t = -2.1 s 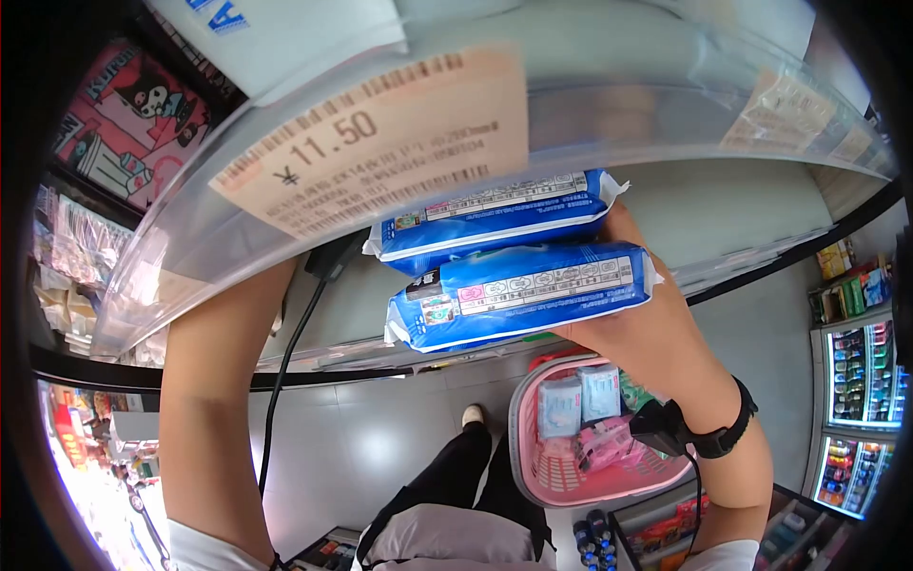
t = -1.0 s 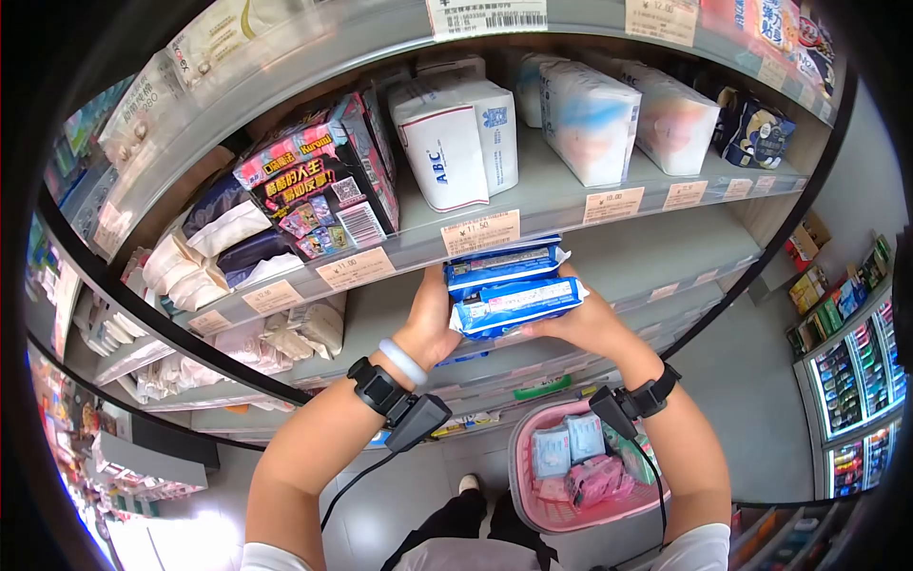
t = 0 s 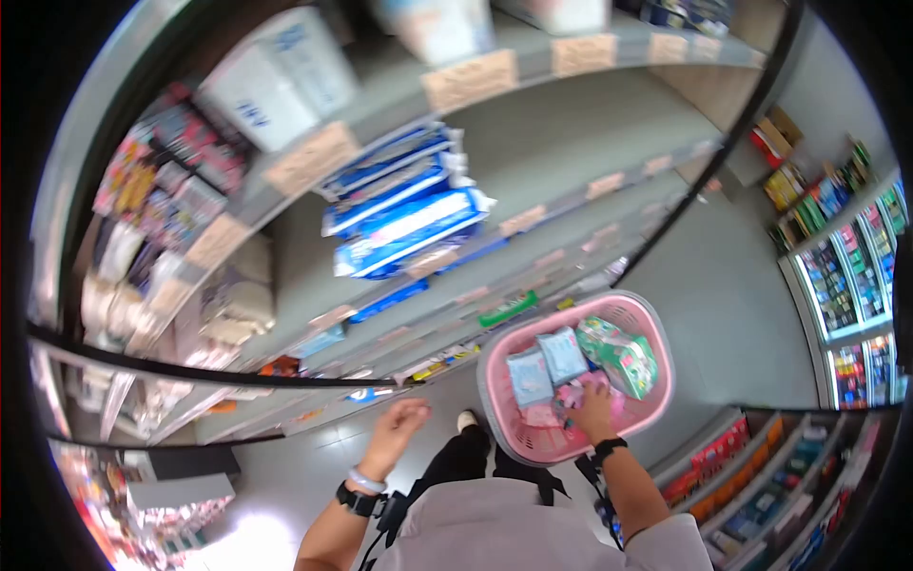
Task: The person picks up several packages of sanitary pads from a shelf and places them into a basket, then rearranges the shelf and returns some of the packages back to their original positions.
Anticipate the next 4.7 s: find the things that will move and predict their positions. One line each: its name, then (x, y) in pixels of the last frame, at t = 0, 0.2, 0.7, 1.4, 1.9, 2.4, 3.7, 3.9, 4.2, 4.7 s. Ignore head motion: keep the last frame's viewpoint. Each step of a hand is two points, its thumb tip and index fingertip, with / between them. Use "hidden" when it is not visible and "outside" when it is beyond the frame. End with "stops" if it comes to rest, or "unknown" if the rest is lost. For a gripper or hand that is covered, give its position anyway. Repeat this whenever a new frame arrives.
pink sanitary pad pack: (582, 394) (576, 395) (525, 403) (463, 414) (435, 406) (431, 403) (377, 389) (379, 390) (382, 411) (356, 424)
pink sanitary pad pack: hidden hidden hidden (594, 394) (594, 394) (591, 394) (450, 398) (384, 411) (380, 422) (310, 482)
left hand: (421, 411)/(423, 402) (435, 415)/(438, 403) (486, 444)/(460, 380) (452, 427)/(454, 397) (425, 416)/(424, 396) (419, 413)/(417, 392) (371, 392)/(381, 368) (384, 399)/(396, 379) (392, 420)/(411, 405) (379, 443)/(405, 427)
right hand: (566, 411)/(586, 381) (574, 408)/(592, 380) (559, 381)/(549, 376) (498, 413)/(499, 416) (598, 399)/(608, 391) (605, 393)/(612, 399) (521, 403)/(532, 402) (472, 399)/(481, 394) (439, 373)/(448, 372) (398, 437)/(409, 388)

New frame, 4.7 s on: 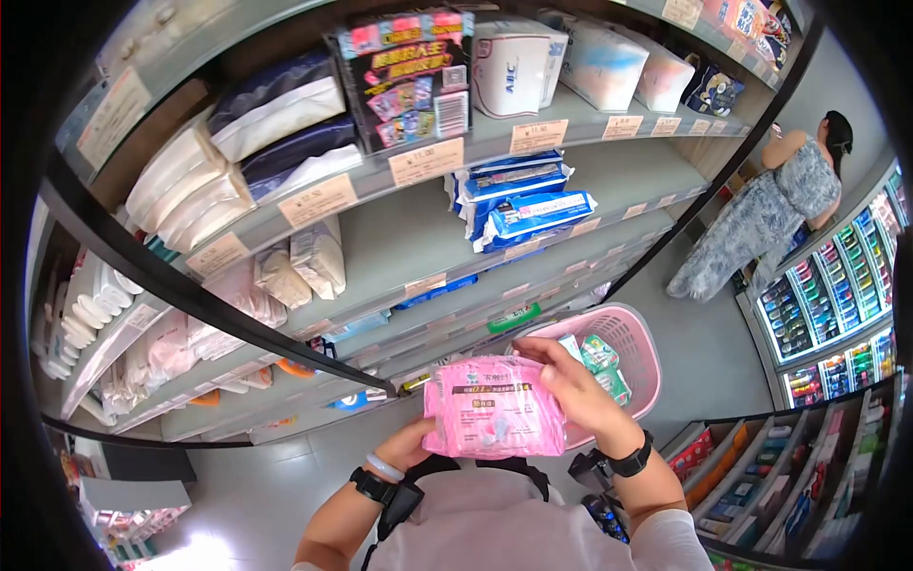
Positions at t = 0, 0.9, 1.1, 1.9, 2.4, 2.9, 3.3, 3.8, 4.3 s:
pink sanitary pad pack: (420, 402) (374, 426) (361, 422) (368, 416) (360, 405) (368, 402) (404, 398) (393, 334) (366, 249)
pink sanitary pad pack: (495, 408) (336, 263) (341, 248) hidden hidden hidden hidden hidden hidden
left hand: (446, 418)/(463, 405) (352, 429)/(371, 407) (341, 426)/(359, 404) (348, 418)/(366, 399) (342, 422)/(355, 400) (350, 422)/(361, 398) (389, 418)/(395, 385) (413, 381)/(367, 307) (355, 375)/(331, 328)
right hand: (541, 370)/(522, 342) (375, 242)/(398, 202) (374, 226)/(386, 184) unknown

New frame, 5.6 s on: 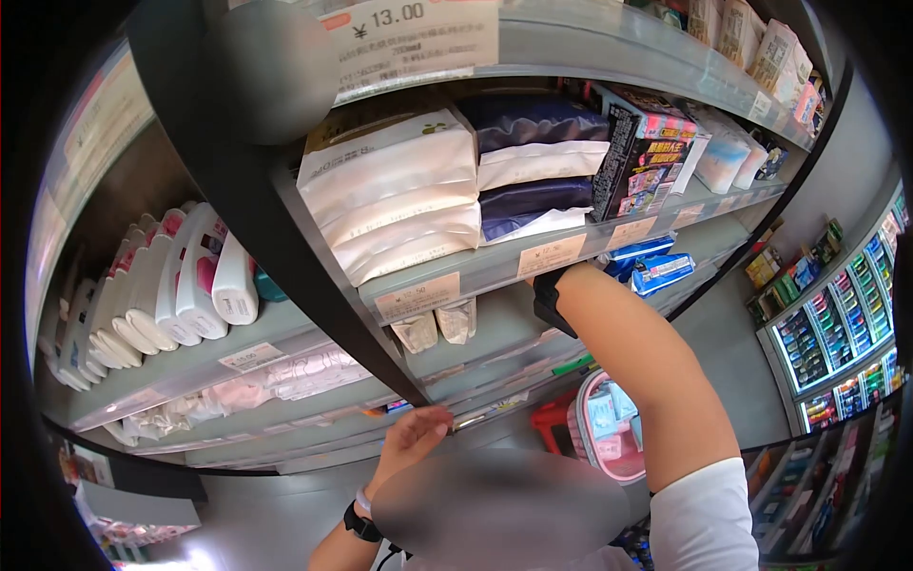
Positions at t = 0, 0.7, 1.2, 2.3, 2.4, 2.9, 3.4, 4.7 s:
green sanitary pad pack: (653, 427) (653, 427) (653, 424) (632, 436) (623, 431) (613, 429) (601, 428) (475, 462)
green sanitary pad pack: (650, 391) (650, 391) (650, 391) (650, 391) (650, 391) (647, 394) (644, 404) (539, 309)
left hand: (444, 430)/(445, 411) (555, 423)/(552, 410) (579, 426)/(572, 417) (634, 429)/(617, 416) (628, 425)/(608, 410) unknown
right hand: (492, 227)/(484, 211) (609, 457)/(605, 434) (671, 420)/(674, 420) (639, 398)/(632, 396) (644, 380)/(639, 375) (650, 401)/(659, 395) (647, 409)/(648, 412) (579, 309)/(581, 291)

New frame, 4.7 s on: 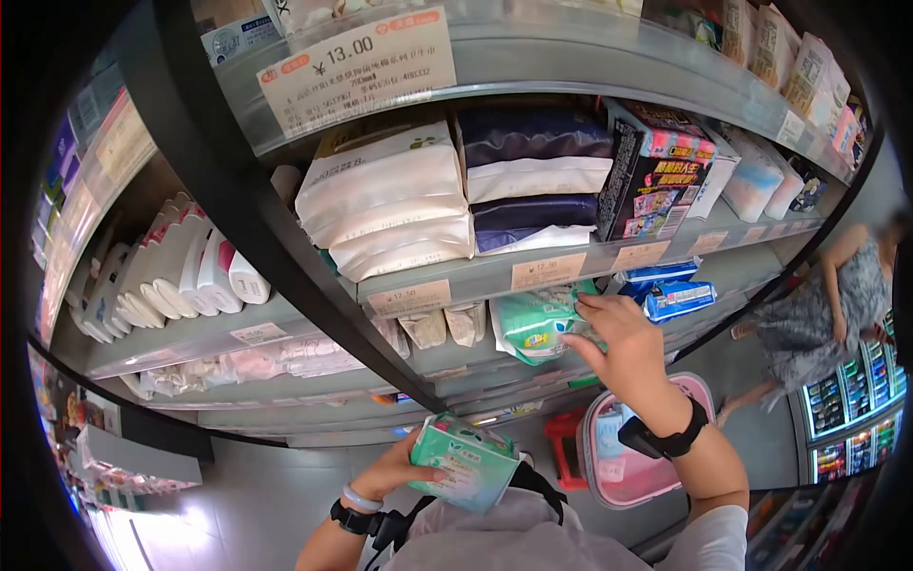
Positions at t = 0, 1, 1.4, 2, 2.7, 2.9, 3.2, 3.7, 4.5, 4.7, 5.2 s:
green sanitary pad pack: (465, 463) (510, 426) (513, 420) (522, 423) (495, 442) (487, 448) (475, 456) (479, 461) (539, 368) (546, 345) (538, 323)
green sanitary pad pack: (542, 323) (543, 326) (539, 324) (532, 325) (539, 327) (537, 322) (532, 316) (524, 305) hidden hidden hidden
left hand: (444, 476)/(448, 429) (488, 444)/(488, 396) (494, 436)/(497, 388) (500, 433)/(509, 389) (474, 450)/(486, 407) (467, 456)/(483, 412) (454, 465)/(471, 416) (455, 473)/(472, 422) (527, 409)/(502, 329) (548, 375)/(512, 305) (510, 368)/(497, 337)
right hand: (582, 328)/(586, 311) (582, 278)/(584, 261) (582, 298)/(583, 282) (584, 298)/(578, 281) (584, 305)/(571, 301) (574, 295)/(580, 271) (539, 323)/(550, 274) (549, 273)/(540, 245) (576, 389)/(556, 300) (582, 360)/(559, 285) (571, 321)/(559, 274)

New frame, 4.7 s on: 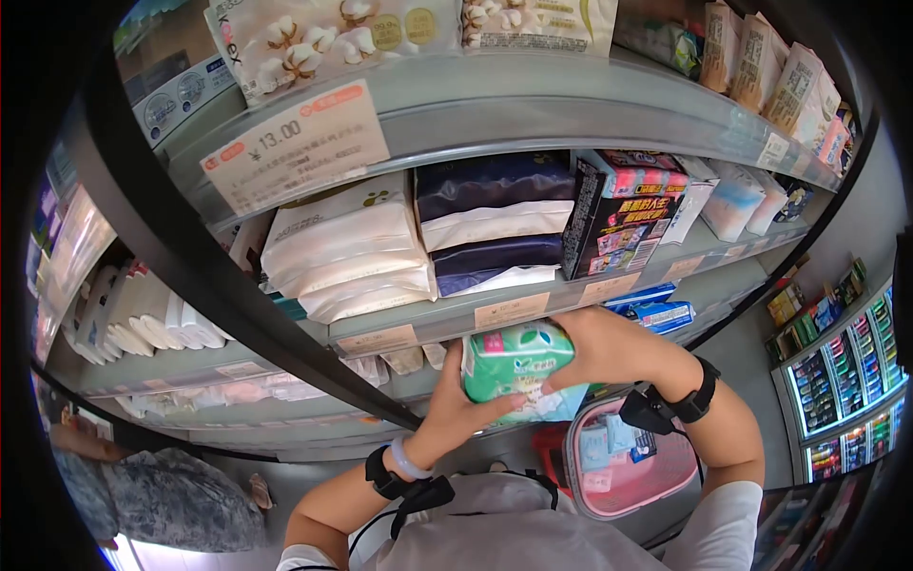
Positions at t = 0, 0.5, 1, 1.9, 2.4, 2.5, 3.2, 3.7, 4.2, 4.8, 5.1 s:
green sanitary pad pack: (519, 371) (511, 350) (513, 341) (522, 333) (522, 332) (525, 347) (534, 327) stops
left hand: (520, 402)/(485, 333) (484, 395)/(470, 365) (507, 363)/(512, 359) (516, 361)/(526, 287) (518, 359)/(531, 285) (531, 375)/(543, 307) (511, 462)/(512, 449) (562, 467)/(560, 450) (582, 457)/(561, 449) (575, 450)/(558, 443) (586, 425)/(570, 404)
right hand: (552, 388)/(530, 314) (544, 347)/(531, 302) (554, 335)/(537, 304) (559, 323)/(557, 283) (556, 327)/(551, 287) (565, 361)/(560, 315) (569, 505)/(574, 491) (600, 514)/(604, 501) (692, 461)/(710, 446) (682, 462)/(695, 455) (700, 423)/(721, 398)

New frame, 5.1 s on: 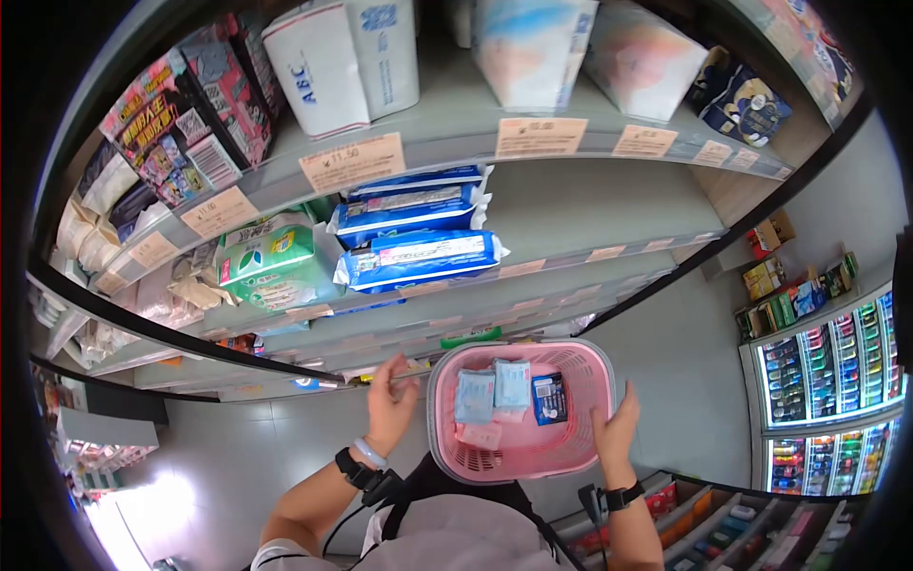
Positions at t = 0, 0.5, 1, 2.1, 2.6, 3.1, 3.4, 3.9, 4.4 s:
light blue sanitary pad pack: (512, 384) (512, 384) (512, 384) (512, 381) (524, 387) (514, 410) (481, 426) (440, 427) (425, 432)
left hand: (419, 386)/(403, 358) (411, 337)/(349, 285) (436, 318)/(366, 254) (410, 432)/(407, 423) (423, 420)/(421, 410) (487, 420)/(476, 378) (473, 438)/(459, 398) (435, 433)/(413, 411) (422, 438)/(401, 415)
right hand: (595, 410)/(630, 384) (454, 285)/(512, 187) (459, 277)/(471, 204) (501, 398)/(513, 391) (521, 398)/(523, 396) (524, 440)/(526, 408) (495, 451)/(492, 414) (484, 397)/(489, 392) (475, 408)/(481, 411)

